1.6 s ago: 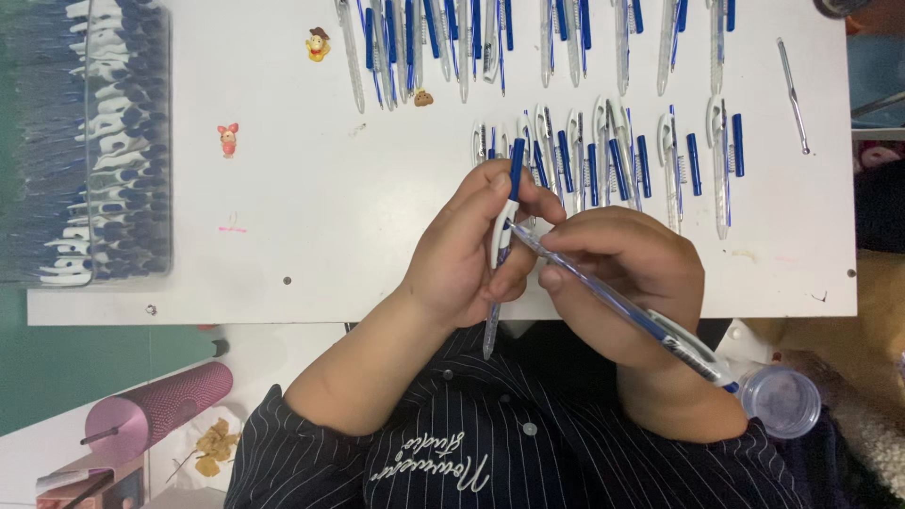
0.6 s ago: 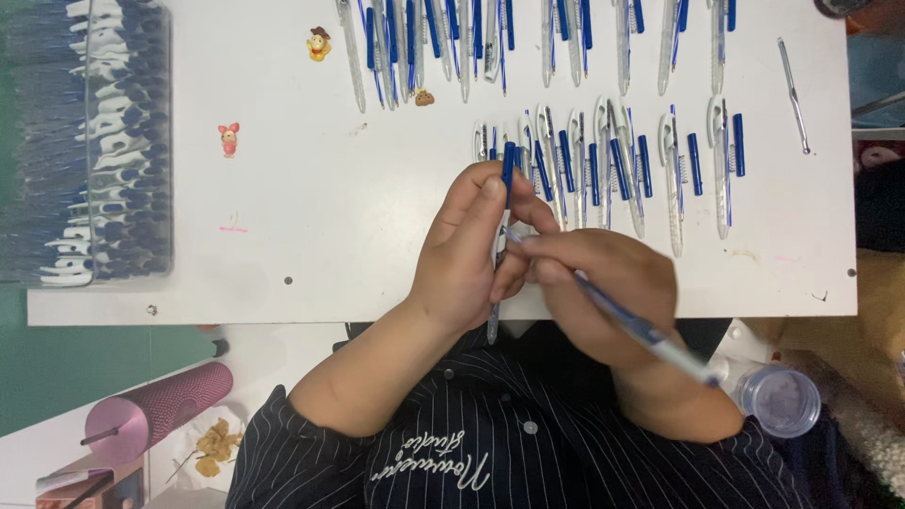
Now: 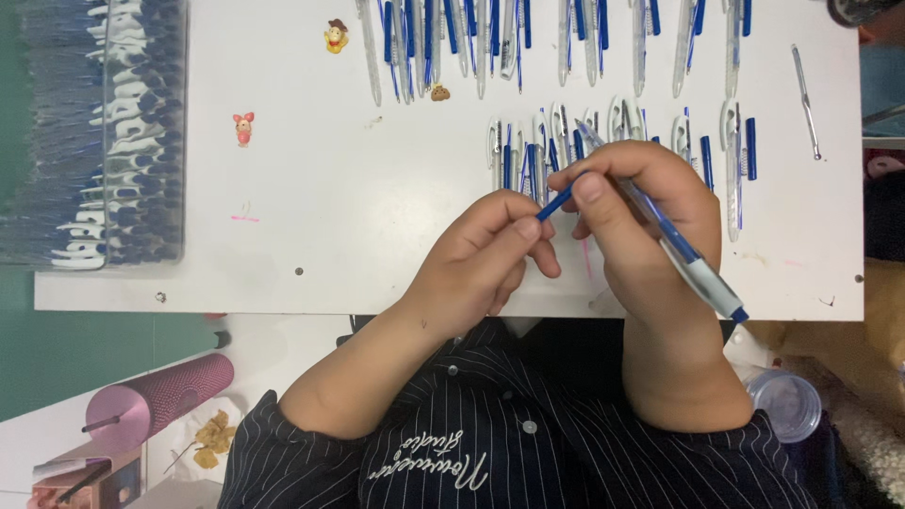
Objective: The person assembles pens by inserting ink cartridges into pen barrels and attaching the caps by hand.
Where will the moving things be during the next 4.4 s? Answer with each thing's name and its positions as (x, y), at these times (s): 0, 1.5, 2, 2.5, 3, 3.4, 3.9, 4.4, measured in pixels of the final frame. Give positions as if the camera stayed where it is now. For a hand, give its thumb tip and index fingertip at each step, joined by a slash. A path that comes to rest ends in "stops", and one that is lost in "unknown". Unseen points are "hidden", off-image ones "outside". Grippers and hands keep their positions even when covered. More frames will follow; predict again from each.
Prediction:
blue and white retractable pen: (665, 226) (564, 300) (656, 294) (602, 332) (659, 349) (489, 275) (493, 270) (524, 291)
clear pen barrel with white clip: hidden (474, 210) (553, 223) (505, 247) (535, 256) (451, 196) (446, 187) (446, 187)
blue pen plunger cap: (560, 199) (482, 172) stops
thin blue ink cartridge: hidden (478, 214) (527, 214) (460, 200) (390, 171) (386, 170) (410, 180) (440, 182)
left hand: (532, 221)/(543, 235) (416, 135)/(440, 138) (447, 156)/(474, 146) (384, 127)/(401, 97) (336, 131)/(348, 112) (325, 133)/(338, 117) (340, 129)/(358, 117) (369, 118)/(384, 79)
right hand: (581, 177)/(579, 177) (498, 268)/(503, 235) (586, 243)/(595, 221) (540, 293)/(537, 272) (598, 320)/(597, 309) (473, 241)/(450, 231) (474, 247)/(454, 220) (465, 231)/(473, 225)

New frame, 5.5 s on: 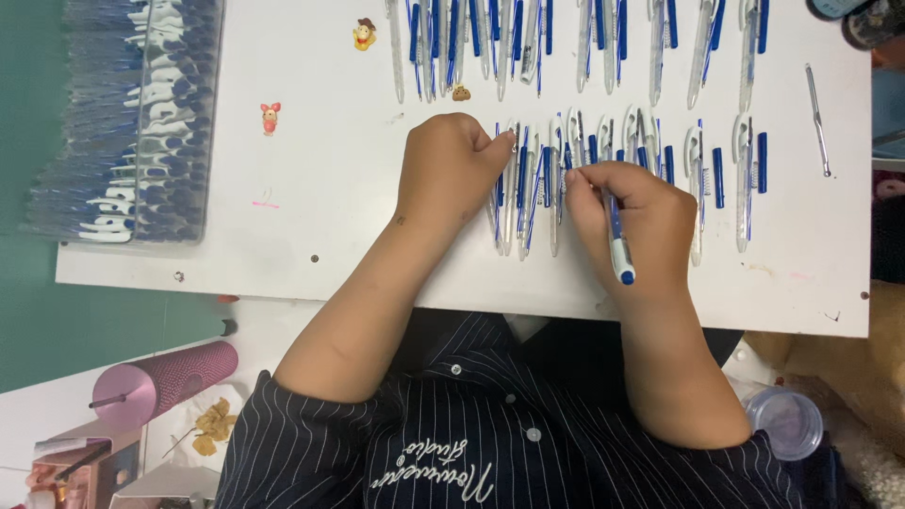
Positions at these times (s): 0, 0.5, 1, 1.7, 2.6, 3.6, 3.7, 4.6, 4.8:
blue and white retractable pen: (617, 233) (599, 239) (490, 239) (689, 227) (855, 252) outside outside (865, 78) (870, 72)
clear pen barrel with white clip: hidden (468, 226) (452, 210) (479, 203) (494, 199) stops
thin blue ink cartridge: (496, 191) (478, 181) (476, 181) (494, 186) (484, 184) hidden hidden hidden hidden
left hand: (500, 135)/(487, 163) (489, 137)/(475, 155) (470, 137)/(448, 151) (486, 140)/(463, 159) (159, 139)/(126, 136) outside outside (635, 13)/outside (631, 23)/outside
right hand: (580, 172)/(575, 175) (567, 172)/(563, 173) (492, 194)/(501, 202) (637, 164)/(644, 163) (824, 198)/(830, 189) outside (819, 10)/outside (692, 22)/outside (700, 8)/outside

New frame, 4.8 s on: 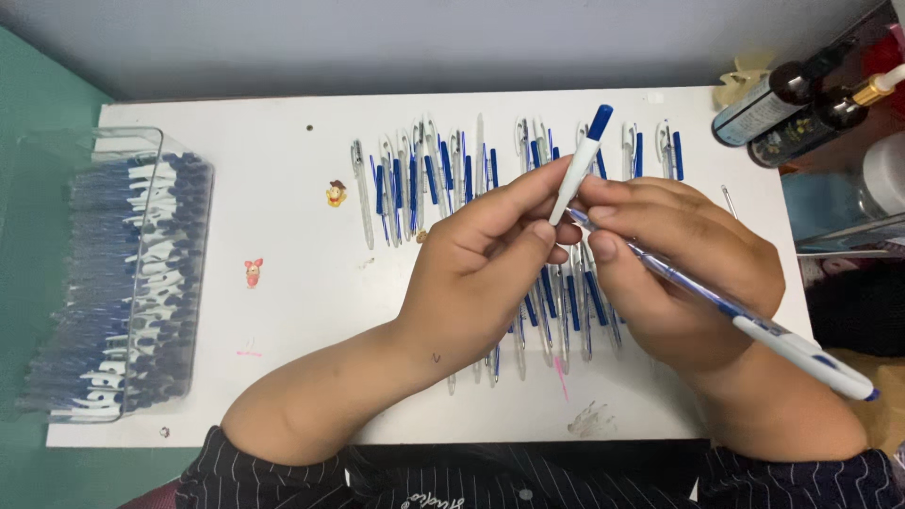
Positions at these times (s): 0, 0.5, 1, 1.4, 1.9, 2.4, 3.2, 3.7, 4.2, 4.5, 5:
blue and white retractable pen: (724, 305) (707, 266) (712, 255) (742, 248) (668, 348) (660, 350) (705, 261) (701, 326) (662, 334) stops
clear pen barrel with white clip: (559, 212) (556, 258) (546, 288) (499, 258) (526, 266) (533, 261) (515, 270) (504, 276) (511, 285) (511, 285) (520, 276)
blue pen plunger cap: (600, 123) (623, 196) (614, 223) (544, 156) (572, 180) (566, 182) (608, 208) (552, 159) (564, 172) stops
left hand: (546, 231)/(561, 165) (557, 223)/(597, 217) (567, 256)/(601, 244) (526, 175)/(548, 200) (550, 203)/(576, 212) (543, 207)/(567, 196) (580, 223)/(610, 242) (535, 184)/(554, 199) (545, 197)/(564, 219) (547, 199)/(564, 220) (546, 198)/(563, 208)
right hand: (592, 238)/(596, 217) (618, 204)/(591, 182) (634, 210)/(605, 204) (824, 255)/(677, 193) (560, 283)/(565, 262) (563, 268)/(566, 251) (611, 203)/(596, 194) (703, 309)/(605, 231) (569, 275)/(591, 267) (566, 275)/(586, 270) (571, 263)/(576, 266)

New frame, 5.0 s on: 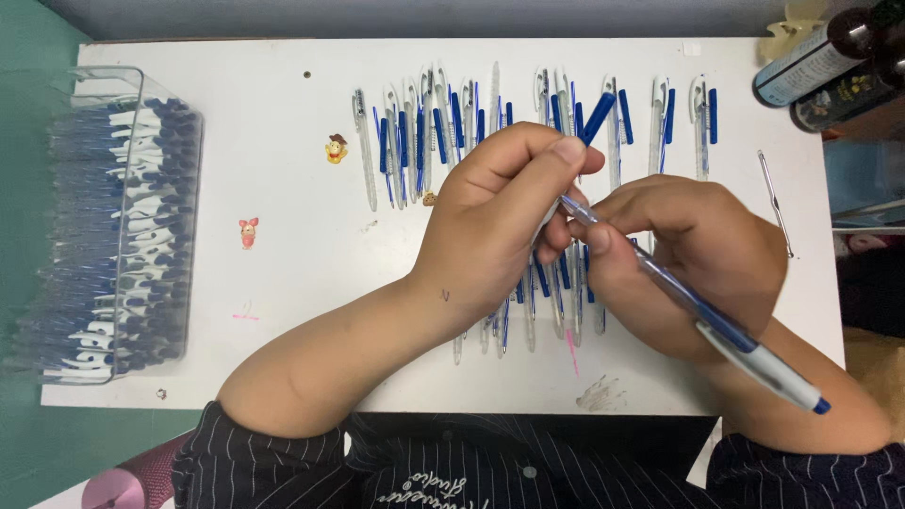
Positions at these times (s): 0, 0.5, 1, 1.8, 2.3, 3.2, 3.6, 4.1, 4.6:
blue and white retractable pen: (693, 304) (743, 248) (739, 340) (741, 362) (552, 423) (706, 431) (760, 420) (679, 415) (559, 396)
clear pen barrel with white clip: (537, 240) (466, 261) (410, 277) (379, 336) (432, 330) (569, 305) (636, 305) hidden hidden
blue pen plunger cap: (597, 119) (647, 143) (440, 260) (450, 280) stops
thin blue ink cartridge: hidden hidden hidden hidden (425, 373) (425, 268) (402, 279) (434, 321) (392, 282)
left hand: (572, 150)/(589, 164) (607, 180)/(629, 168) (447, 272)/(431, 299) (429, 247)/(450, 264) (340, 244)/(397, 248) (391, 254)/(385, 228) (376, 251)/(380, 219) (412, 265)/(422, 221) (373, 235)/(352, 176)
right hand: (595, 227)/(600, 231) (683, 199)/(650, 120) (600, 250)/(608, 242) (658, 289)/(631, 276) (456, 394)/(451, 381) (622, 354)/(619, 314) (710, 338)/(693, 310) (594, 320)/(589, 311) (480, 342)/(497, 365)

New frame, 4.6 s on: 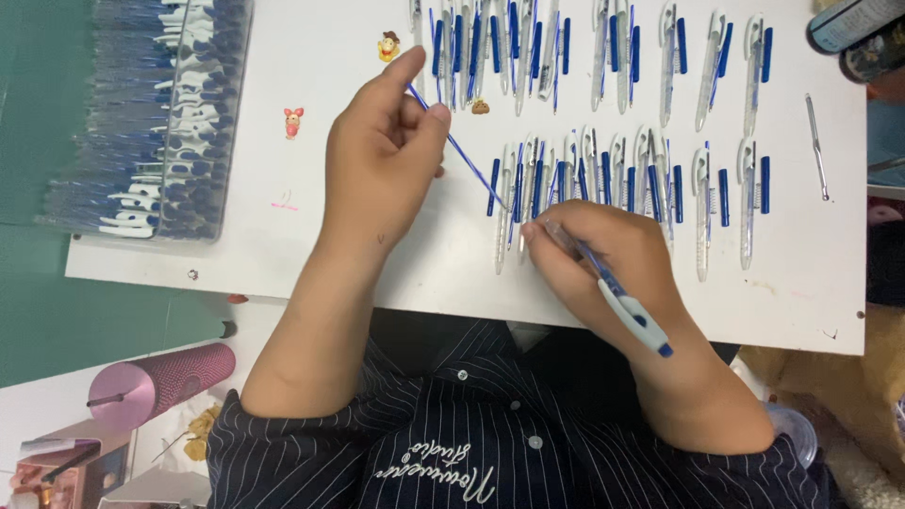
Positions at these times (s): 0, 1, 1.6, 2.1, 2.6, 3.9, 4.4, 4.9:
blue and white retractable pen: (608, 283) (531, 221) (664, 192) (661, 255) (765, 248) hidden (731, 300) (703, 312)
clear pen barrel with white clip: hidden hidden (655, 265) (602, 237) (480, 190) (505, 179) stops
thin blue ink cartridge: (460, 151) (470, 209) (484, 210) (503, 193) stops
clear pen barrel with white clip: hidden hidden hidden hidden hidden (98, 44) (570, 218) (585, 222)
blue pen plunger cap: hidden hidden hidden hidden hidden hidden (614, 123) (621, 149)
left hand: (439, 112)/(422, 51) (467, 179)/(465, 158) (481, 166)/(477, 159) (583, 251)/(590, 177) (472, 207)/(455, 199) (125, 52)/(108, 64) (569, 205)/(595, 183) (580, 233)/(600, 199)
right hand: (533, 230)/(546, 254) (504, 195)/(514, 185) (608, 135)/(623, 170) (609, 159)/(576, 143) (723, 174)/(718, 163) (894, 242)/(890, 198) (639, 235)/(657, 204) (610, 251)/(626, 219)

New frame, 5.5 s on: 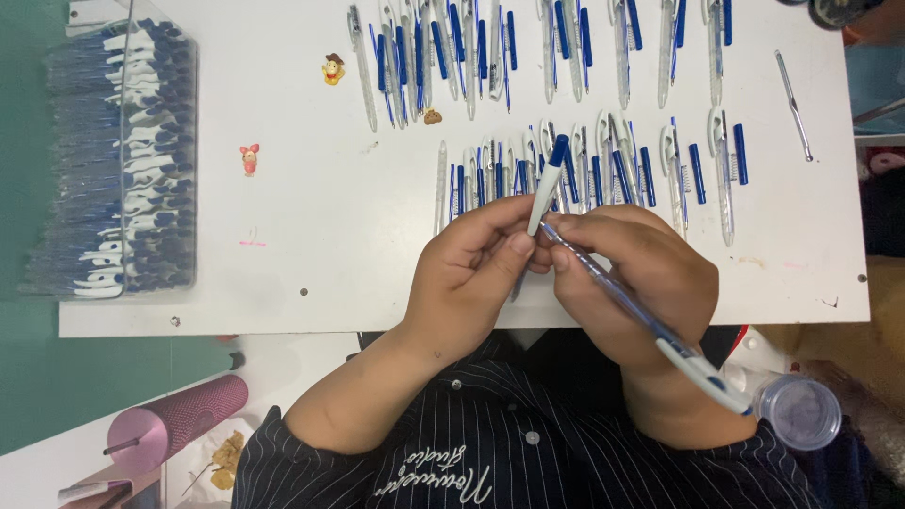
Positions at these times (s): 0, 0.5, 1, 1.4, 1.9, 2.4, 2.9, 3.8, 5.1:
blue and white retractable pen: (646, 318) (705, 290) (614, 356) (585, 356) (713, 368) (642, 358) (642, 358) (668, 285) (570, 336)
clear pen barrel with white clip: (534, 226) (518, 253) (498, 252) (493, 256) (490, 281) (522, 288) (522, 288) hidden (446, 250)
blue pen plunger cap: (559, 150) (538, 173) (441, 178) (448, 179) (468, 175) (536, 197) (536, 197) (549, 237) hidden
left hand: (526, 244)/(534, 200) (507, 224)/(551, 207) (457, 220)/(475, 196) (438, 187)/(465, 190) (455, 173)/(487, 176) (520, 196)/(552, 204) (522, 199)/(548, 203) (529, 249)/(549, 261) (371, 144)/(417, 129)
right hand: (557, 246)/(558, 224) (623, 239)/(625, 212) (536, 299)/(530, 245) (513, 311)/(520, 289) (648, 309)/(581, 262) (550, 288)/(568, 280) (548, 280)/(561, 278) (566, 209)/(562, 212) (483, 308)/(484, 247)

